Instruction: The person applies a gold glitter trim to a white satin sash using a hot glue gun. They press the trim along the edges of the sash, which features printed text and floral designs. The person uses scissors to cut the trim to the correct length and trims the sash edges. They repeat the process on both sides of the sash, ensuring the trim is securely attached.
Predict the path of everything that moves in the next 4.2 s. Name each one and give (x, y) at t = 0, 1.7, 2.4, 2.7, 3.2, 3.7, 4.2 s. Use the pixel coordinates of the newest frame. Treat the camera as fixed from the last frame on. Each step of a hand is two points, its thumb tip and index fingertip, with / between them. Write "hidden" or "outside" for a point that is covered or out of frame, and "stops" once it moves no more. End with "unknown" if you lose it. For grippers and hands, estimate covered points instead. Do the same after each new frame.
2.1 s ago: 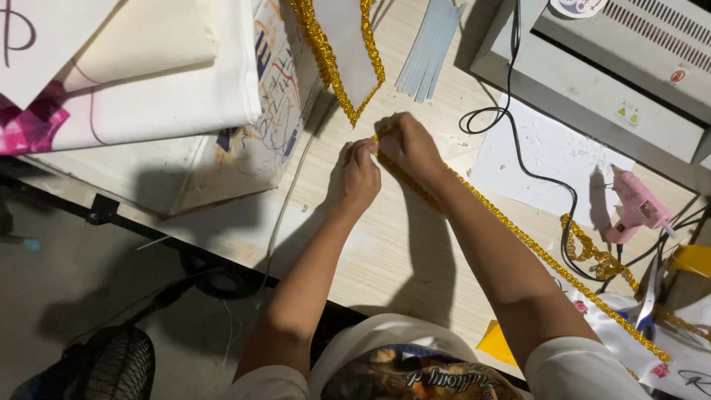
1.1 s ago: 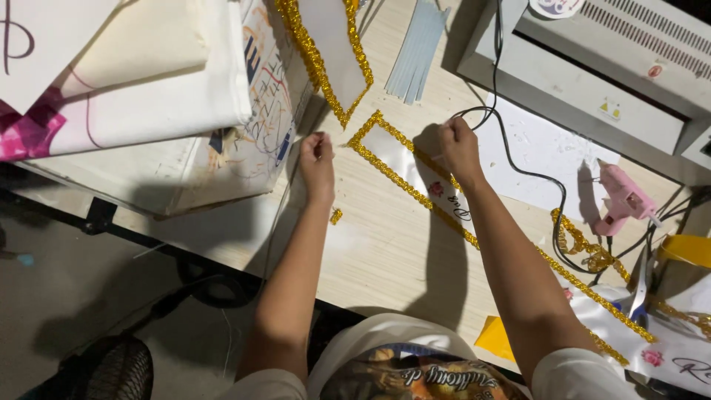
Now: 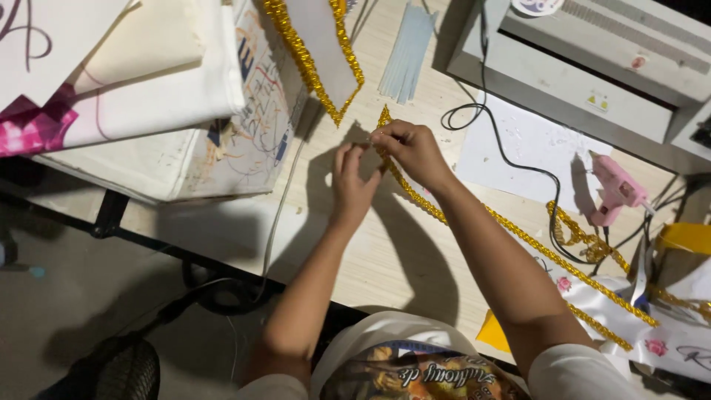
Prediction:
white satin sash with gold edging, printed Reyna De La Paz: (505, 236) (436, 170) (433, 161) (428, 158) (470, 132) (408, 168) (425, 123)
blue-handled scissors: (640, 287) (619, 293) (654, 252) (688, 212) outside outside (596, 224)
left hand: (384, 168)/(366, 145) (579, 187)/(570, 184) (591, 209)/(587, 200) (594, 234)/(598, 216) (407, 169)/(386, 125) (362, 160)/(362, 144) (499, 249)/(511, 252)
right hand: (376, 139)/(372, 140) (590, 307)/(604, 317) unknown

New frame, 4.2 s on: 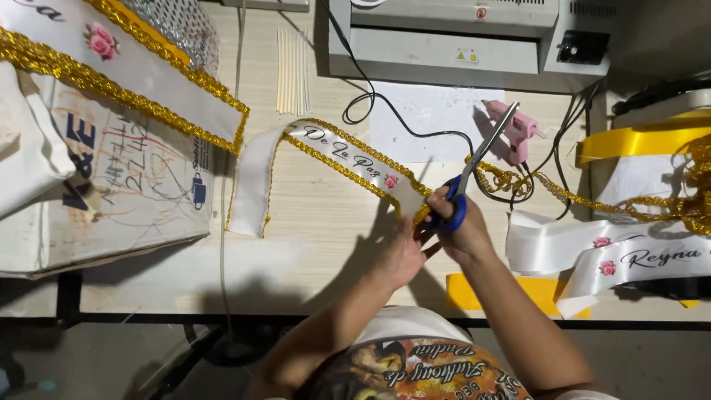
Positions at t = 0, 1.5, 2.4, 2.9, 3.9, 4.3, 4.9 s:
white satin sash with gold edging, printed Reyna De La Paz: (311, 136) (300, 122) stops
blue-handled scissors: (467, 174) (470, 142) (411, 209) stops
left hand: (412, 224)/(431, 222) (394, 172)/(394, 173) (399, 163)/(404, 161) (400, 166)/(403, 164) (394, 162)/(402, 160) stops
right hand: (433, 200)/(437, 194) (434, 184)/(440, 172) (417, 260)/(387, 232) (420, 254)/(398, 242) (419, 253)/(399, 239) (421, 257)/(395, 234) (413, 250)/(396, 233)

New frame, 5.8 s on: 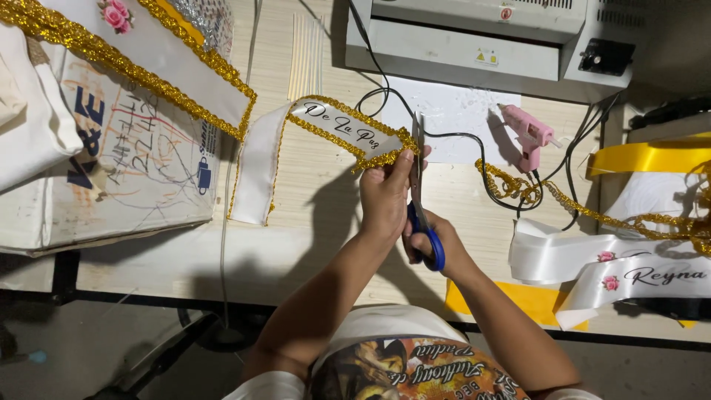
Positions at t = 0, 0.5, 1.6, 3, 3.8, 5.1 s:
white satin sash with gold edging, printed Reyna De La Paz: (311, 110) (308, 111) (312, 109) (321, 115) (345, 162) (335, 154)
blue-handled scissors: (419, 200) (436, 200) (439, 189) (465, 225) stops
left hand: (406, 154)/(414, 147) (388, 142)/(389, 132) (397, 164)/(399, 166) (437, 196)/(440, 194) (449, 177)/(449, 156) (427, 169)/(425, 158)
right hand: (415, 239)/(408, 233) (412, 237)/(432, 204) (443, 193)/(440, 189) (455, 173)/(458, 162) (504, 139)/(499, 131) (453, 164)/(458, 163)

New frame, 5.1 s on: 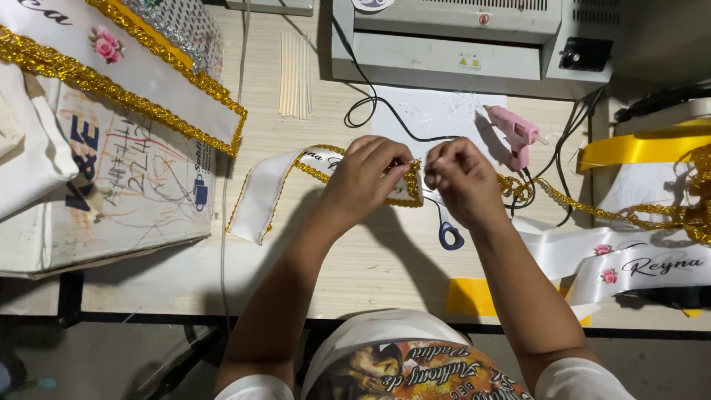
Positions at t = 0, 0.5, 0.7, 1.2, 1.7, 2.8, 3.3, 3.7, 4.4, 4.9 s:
white satin sash with gold edging, printed Reyna De La Paz: (319, 160) (316, 158) (314, 160) (311, 160) (326, 176) (325, 178) (323, 179) (321, 178) (321, 178) (304, 179)
blue-handled scissors: (444, 218) (445, 200) (445, 202) (480, 212) (434, 214) (431, 211) (431, 211) (428, 209) (426, 207) (420, 196)
left hand: (410, 170)/(407, 159) (383, 153)/(384, 137) (380, 151)/(381, 136) (388, 152)/(387, 142) (417, 162)/(407, 151) (419, 168)/(406, 159) (418, 172)/(405, 162) (418, 174)/(406, 161) (412, 171)/(401, 160) (403, 157)/(390, 145)
right hand: (436, 164)/(441, 162) (452, 217)/(461, 208) (449, 230)/(460, 208) (469, 242)/(472, 229) (435, 278)/(420, 234) (445, 264)/(423, 239) (449, 265)/(420, 238) (451, 266)/(424, 238) (455, 263)/(424, 235) (446, 247)/(416, 226)

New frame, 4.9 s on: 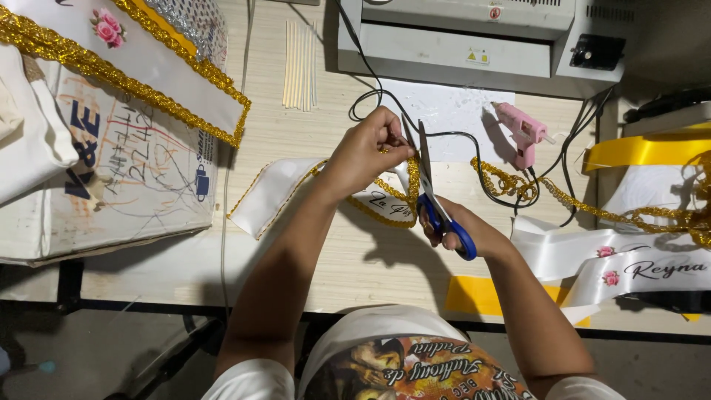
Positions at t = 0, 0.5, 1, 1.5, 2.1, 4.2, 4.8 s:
white satin sash with gold edging, printed Reyna De La Paz: (311, 170) (312, 169) (308, 170) (309, 170) (310, 170) (396, 133) (423, 182)
blue-handled scissors: (429, 191) (426, 189) (427, 189) (428, 189) (426, 191) (499, 238) (499, 238)
left hand: (412, 151)/(399, 138) (410, 153)/(397, 141) (407, 152)/(390, 141) (408, 154)/(395, 141) (408, 158)/(408, 119) unknown
right hand: (454, 243)/(423, 222) (451, 240)/(423, 218) (441, 239)/(428, 217) (455, 245)/(424, 217) (454, 246)/(430, 230) (459, 181)/(454, 181) (477, 202)/(479, 208)

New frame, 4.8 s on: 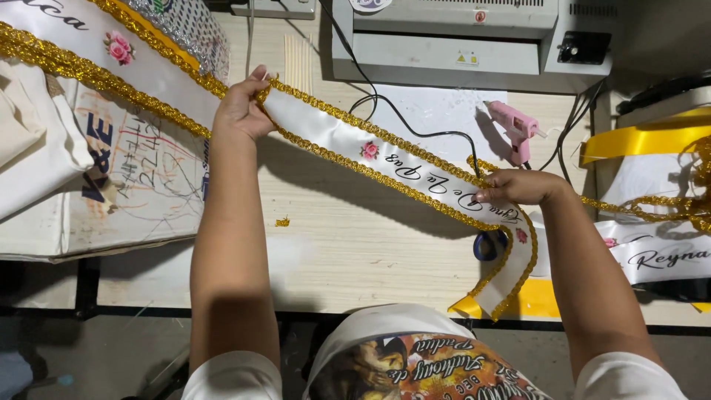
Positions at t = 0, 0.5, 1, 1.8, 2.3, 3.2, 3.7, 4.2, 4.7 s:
white satin sash with gold edging, printed Reyna De La Paz: (422, 180) (430, 181) (437, 147) (527, 108) (476, 194) (446, 195) (436, 186) (442, 185) (436, 191)
loose length of gold glitter trim: (594, 204) (594, 204) (594, 204) (594, 204) (594, 204) (594, 204) (594, 204) (687, 193) outside
left hand: (267, 81)/(263, 67) (247, 102)/(251, 100) (233, 127)/(241, 125) (323, 206)/(335, 196) (299, 182)/(303, 175) (399, 219)/(400, 198) (443, 216)/(447, 202) (435, 208)/(442, 202) (448, 230)/(458, 214)
right hand: (477, 197)/(480, 204) (473, 197)/(478, 206) (465, 159)/(460, 166) (619, 82)/(563, 57) (596, 199)/(582, 194) (569, 224)/(556, 224) (506, 196)/(521, 177) (627, 240)/(624, 235) (594, 231)/(580, 219)

